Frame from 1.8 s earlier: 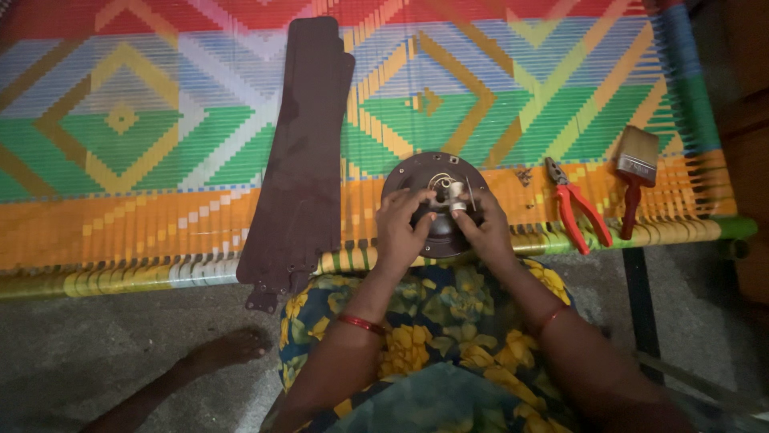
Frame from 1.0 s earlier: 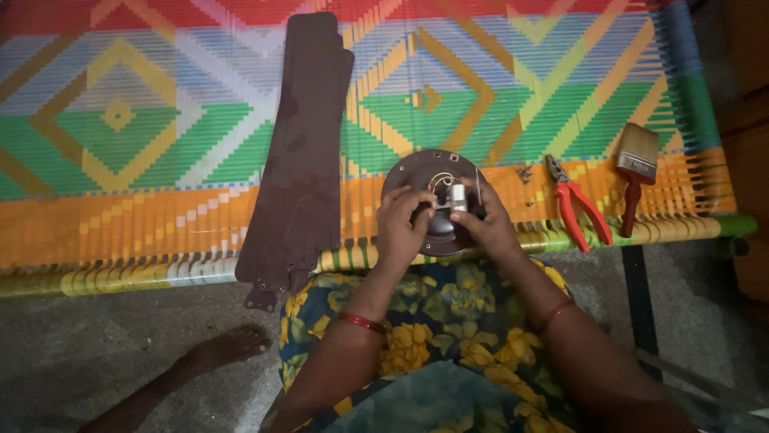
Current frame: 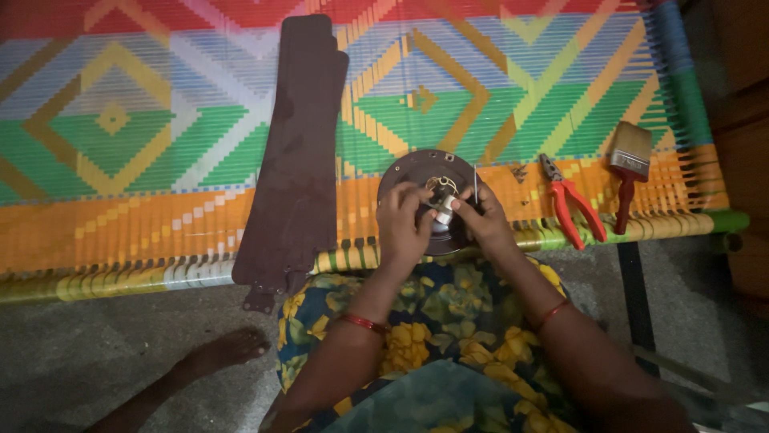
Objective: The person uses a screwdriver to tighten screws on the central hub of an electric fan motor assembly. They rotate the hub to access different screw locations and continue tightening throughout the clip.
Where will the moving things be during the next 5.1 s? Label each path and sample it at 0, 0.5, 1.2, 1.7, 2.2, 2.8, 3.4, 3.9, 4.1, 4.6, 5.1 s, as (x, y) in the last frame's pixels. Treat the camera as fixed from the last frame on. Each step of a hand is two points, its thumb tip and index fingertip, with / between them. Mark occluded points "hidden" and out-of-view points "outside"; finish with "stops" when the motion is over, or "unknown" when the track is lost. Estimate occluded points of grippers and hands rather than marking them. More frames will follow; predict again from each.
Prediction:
black-handled screwdriver: (477, 203) (479, 203) (478, 201) (485, 190) (497, 191) (493, 205) (480, 208) stops
left hand: (432, 213)/(428, 196) (449, 227)/(451, 205) (446, 223)/(453, 202) (450, 229)/(443, 210) (417, 198)/(412, 178) (420, 202)/(422, 180) (414, 208)/(424, 181) (420, 210)/(425, 195) (423, 205)/(426, 197) (415, 210)/(416, 168) (416, 207)/(427, 186)
right hand: (455, 202)/(463, 201) (458, 200)/(465, 198) (459, 198)/(463, 196) (470, 185)/(468, 184) (480, 184)/(480, 179) (478, 192)/(475, 184) (461, 203)/(462, 177) stops

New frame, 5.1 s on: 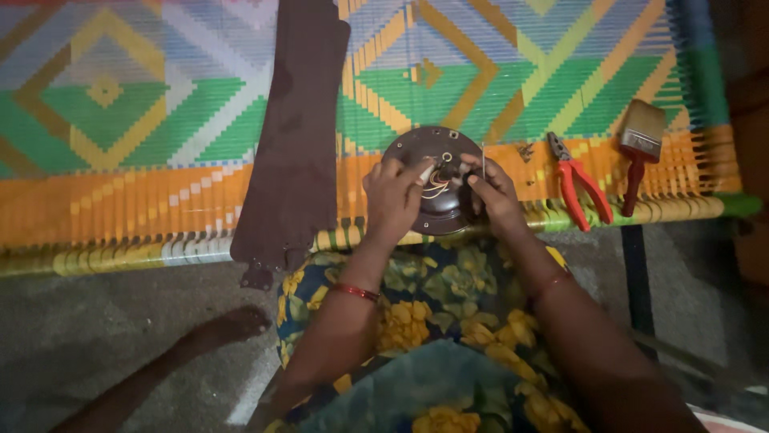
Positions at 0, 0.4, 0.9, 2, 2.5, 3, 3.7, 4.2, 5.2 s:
left hand: (418, 184)/(430, 162) (414, 194)/(436, 176) (413, 185)/(414, 162) (443, 193)/(436, 175) (440, 189)/(436, 184) (440, 186)/(437, 185) (435, 184)/(431, 180) (434, 181)/(434, 177) (451, 190)/(449, 182)
right hand: (471, 179)/(464, 158) (455, 192)/(455, 169) (457, 186)/(456, 167) (467, 176)/(459, 158) (471, 172)/(461, 159) (471, 171)/(461, 155) (469, 181)/(458, 166) (475, 183)/(463, 172) (464, 181)/(462, 161)

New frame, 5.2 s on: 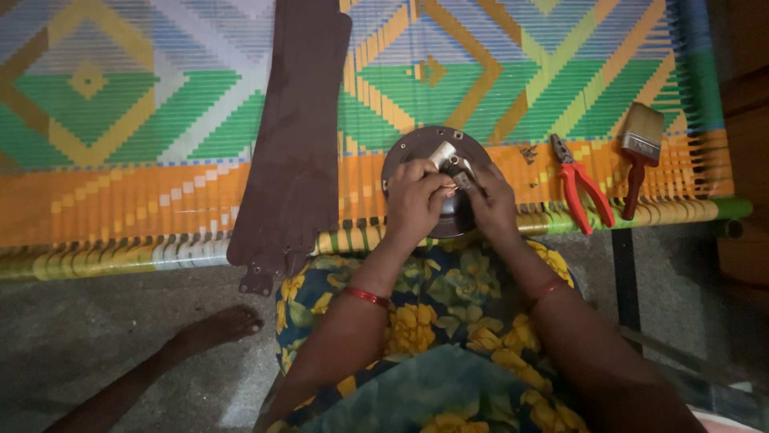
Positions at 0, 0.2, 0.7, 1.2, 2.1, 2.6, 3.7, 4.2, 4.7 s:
black-handled screwdriver: (477, 185) (473, 190) (502, 189) (506, 203) (505, 213) (503, 211) (491, 212) (493, 217) (491, 209)
right hand: (464, 182)/(463, 161) (461, 184)/(460, 161) (493, 197)/(499, 163) (504, 230)/(504, 204) (519, 229)/(550, 213) (509, 224)/(525, 217) (491, 225)/(497, 220) (483, 227)/(500, 210) (496, 222)/(501, 191)

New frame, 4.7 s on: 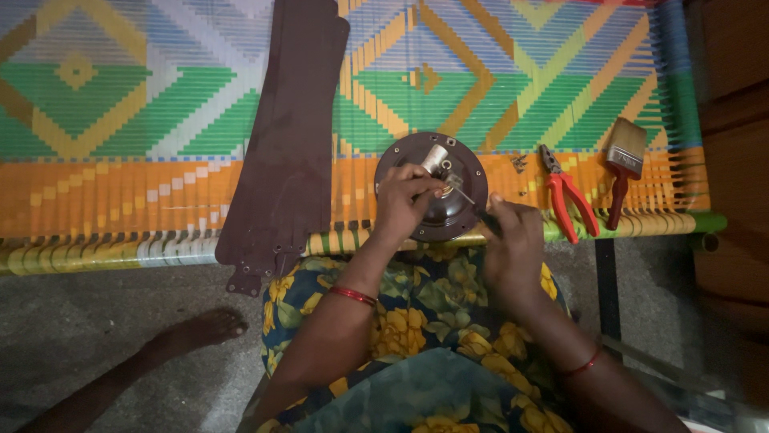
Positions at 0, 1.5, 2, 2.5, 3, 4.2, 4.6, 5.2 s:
black-handled screwdriver: (482, 213) (484, 198) (484, 192) (482, 195) (484, 193) (486, 197) (481, 200) (482, 202)
right hand: (486, 225)/(493, 195) (488, 207)/(487, 191) (494, 202)/(490, 179) (487, 215)/(483, 188) (499, 208)/(504, 192) (496, 208)/(497, 200) (479, 213)/(475, 199) (479, 207)/(482, 197)

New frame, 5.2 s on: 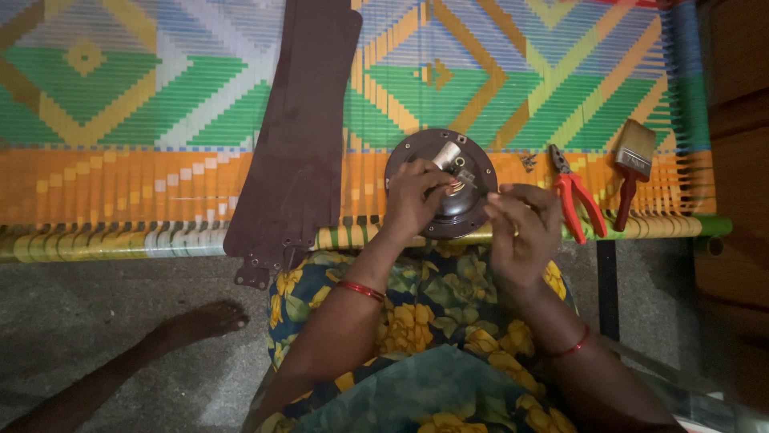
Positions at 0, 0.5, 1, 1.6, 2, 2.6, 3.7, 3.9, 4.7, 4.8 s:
black-handled screwdriver: (493, 198) (550, 204) (480, 196) (480, 194) (478, 192) (478, 193) (482, 193) stops
right hand: (488, 204)/(493, 194) (577, 213)/(584, 200) (458, 197)/(469, 169) (464, 189)/(471, 171) (463, 188)/(473, 172) (465, 189)/(475, 174) (469, 189)/(479, 174) (469, 191)/(479, 174) (460, 190)/(467, 173) (456, 189)/(460, 172)

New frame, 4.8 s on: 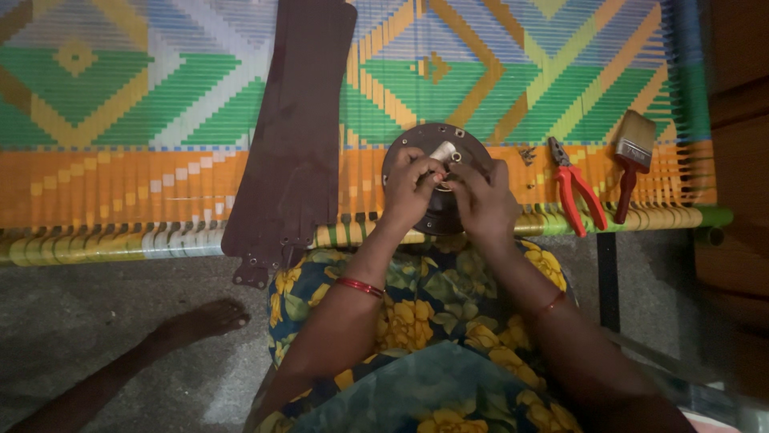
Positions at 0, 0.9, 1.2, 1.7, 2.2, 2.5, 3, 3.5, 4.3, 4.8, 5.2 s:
black-handled screwdriver: (481, 183) (513, 180) (505, 208) (510, 204) (500, 209) (491, 211) (486, 215) (486, 216) (484, 215) (482, 217) (495, 205)
left hand: (440, 174)/(440, 172) (438, 173)/(438, 167) (429, 172)/(426, 165) (430, 185)/(440, 176) (437, 180)/(438, 178) (440, 182)/(438, 178) (443, 185)/(440, 179) (445, 185)/(441, 181) stops
right hand: (453, 183)/(457, 166) (501, 191)/(518, 157) (513, 199)/(527, 172) (521, 207)/(538, 199) (506, 222)/(529, 210) (493, 225)/(514, 217) (485, 227)/(502, 222) (484, 229)/(503, 225) (486, 223)/(490, 213) (479, 242)/(483, 219) (510, 220)/(533, 194)

